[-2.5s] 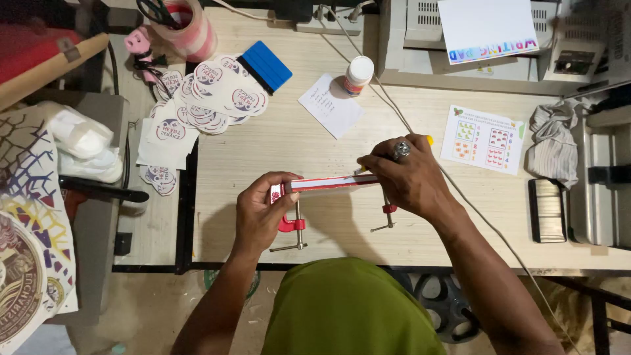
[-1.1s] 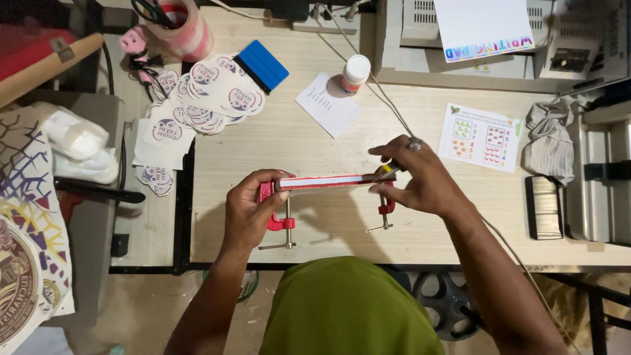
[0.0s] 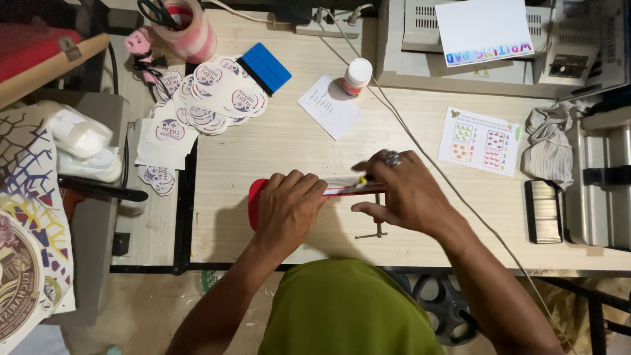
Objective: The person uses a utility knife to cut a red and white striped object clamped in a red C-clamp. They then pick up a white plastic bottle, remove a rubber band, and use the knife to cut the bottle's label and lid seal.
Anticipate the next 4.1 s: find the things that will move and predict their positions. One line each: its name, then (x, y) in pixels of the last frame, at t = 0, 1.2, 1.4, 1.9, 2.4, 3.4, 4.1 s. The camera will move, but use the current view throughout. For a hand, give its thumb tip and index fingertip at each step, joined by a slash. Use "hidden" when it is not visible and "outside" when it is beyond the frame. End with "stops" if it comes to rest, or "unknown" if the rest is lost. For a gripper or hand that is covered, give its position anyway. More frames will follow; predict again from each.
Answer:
yellow and black utility knife: (369, 179) (389, 164) (383, 168) (389, 165) (393, 166) (402, 162) (400, 163)
right hand: (355, 207)/(357, 171) (366, 187)/(356, 172) (366, 189)/(352, 179) (368, 187)/(357, 172) (371, 187)/(359, 174) stops

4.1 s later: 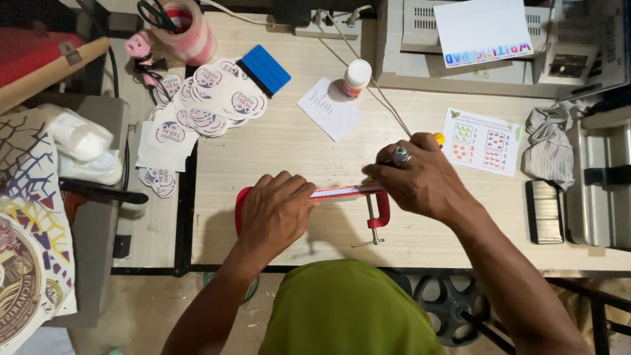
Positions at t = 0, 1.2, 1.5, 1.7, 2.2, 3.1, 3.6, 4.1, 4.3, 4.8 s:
yellow and black utility knife: (399, 163) (415, 158) (411, 161) (422, 158) (424, 159) (423, 159) (431, 153) (422, 159) (423, 156) (429, 153)
right hand: (372, 184)/(368, 172) (388, 176)/(382, 167) (387, 179)/(377, 171) (392, 176)/(386, 166) (394, 178)/(388, 168) (396, 178)/(389, 172) (404, 169)/(396, 162) (392, 180)/(387, 170) (398, 175)/(391, 168) (400, 169)/(394, 161)

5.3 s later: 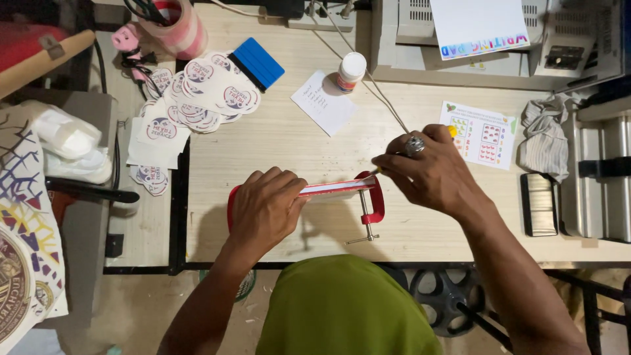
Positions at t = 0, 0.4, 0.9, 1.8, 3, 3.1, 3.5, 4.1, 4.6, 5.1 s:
red-edged paper stack with two red C-clamps: (311, 189) (313, 191) (316, 190) (318, 190) (318, 192) (316, 193) (314, 192) (321, 191) (323, 194) (327, 190)
yellow and black utility knife: (413, 153) (412, 153) (391, 161) (388, 159) (382, 160) (387, 159) (384, 161) (376, 185) (379, 186) (358, 174)
left hand: (305, 200)/(302, 191) (307, 203)/(303, 192) (312, 202)/(307, 189) (314, 202)/(311, 190) (313, 203)/(312, 190) (312, 205)/(309, 194) (312, 202)/(307, 194) (304, 208)/(301, 178) (293, 207)/(294, 192) (302, 204)/(301, 193)
right hand: (382, 172)/(378, 162) (380, 172)/(375, 162) (365, 183)/(358, 172) (363, 184)/(355, 167) (362, 183)/(351, 168) (363, 182)/(353, 167) (363, 184)/(356, 170) (360, 199)/(353, 187) (363, 199)/(361, 186) (359, 187)/(355, 169)

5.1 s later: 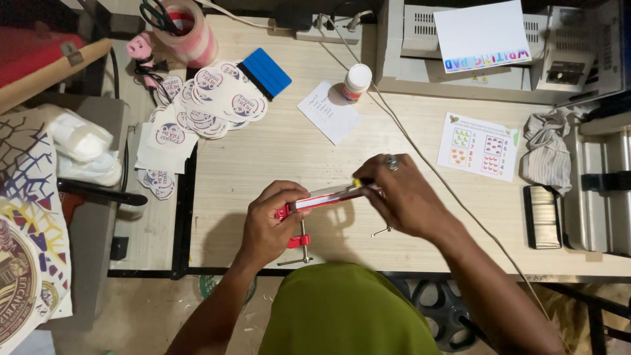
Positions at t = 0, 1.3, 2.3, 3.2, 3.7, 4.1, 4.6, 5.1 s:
yellow and black utility knife: (363, 182) (351, 176) (358, 176) (360, 172) (354, 177) (363, 176) (374, 172) (375, 178)
right hand: (364, 194)/(360, 177) (333, 199)/(321, 188) (337, 199)/(329, 187) (341, 193)/(331, 183) (337, 200)/(326, 190) (345, 198)/(335, 186) (355, 191)/(345, 179) (358, 198)/(347, 188)

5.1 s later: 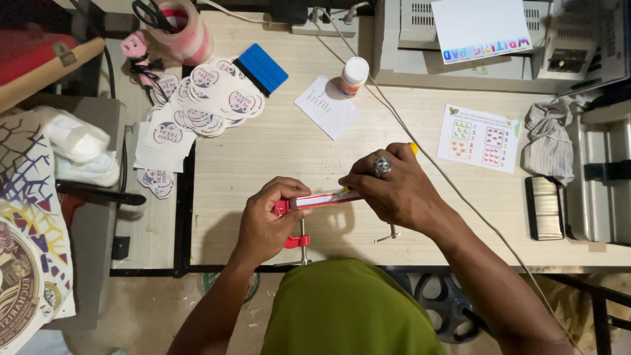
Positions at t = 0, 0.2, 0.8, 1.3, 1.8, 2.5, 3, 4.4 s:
red-edged paper stack with two red C-clamps: (334, 197) (334, 196) (330, 193) (327, 193) (322, 192) (319, 190) (304, 178) (328, 124)
yellow and black utility knife: (373, 173) (383, 165) (387, 163) (391, 166) (390, 168) (396, 164) (409, 157) (410, 162)
left hand: (308, 210)/(304, 199) (307, 210)/(306, 198) (302, 208)/(298, 199) (299, 206)/(296, 198) (292, 207)/(285, 198) (288, 206)/(282, 196) (272, 197)/(265, 189) (284, 144)/(288, 136)
right hand: (356, 193)/(345, 183) (365, 184)/(355, 172) (368, 181)/(358, 170) (373, 186)/(365, 171) (372, 186)/(363, 173) (378, 181)/(371, 169) (405, 161)/(410, 151) (366, 140)/(378, 123)

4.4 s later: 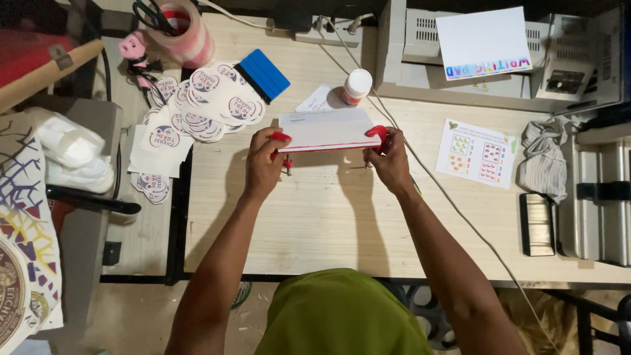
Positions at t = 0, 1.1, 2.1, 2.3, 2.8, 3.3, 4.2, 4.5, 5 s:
white plastic bottle with red label: (356, 87) (356, 87) (356, 87) (356, 87) (356, 87) (356, 68) (352, 197) (354, 195) (346, 203)
left hand: (283, 151)/(288, 144) (289, 161)/(294, 149) (305, 222)/(291, 211) (306, 218)/(290, 205) (305, 220)/(290, 207) (304, 220)/(289, 207) (351, 206)/(340, 187) (350, 199)/(345, 181) (322, 189)/(323, 181)
right hand: (365, 149)/(378, 133) (366, 155)/(376, 140) (366, 212)/(378, 203) (364, 208)/(376, 202) (377, 118)/(393, 110) (350, 85)/(368, 54) (349, 211)/(363, 183) (361, 212)/(365, 181) (359, 46)/(360, 34)

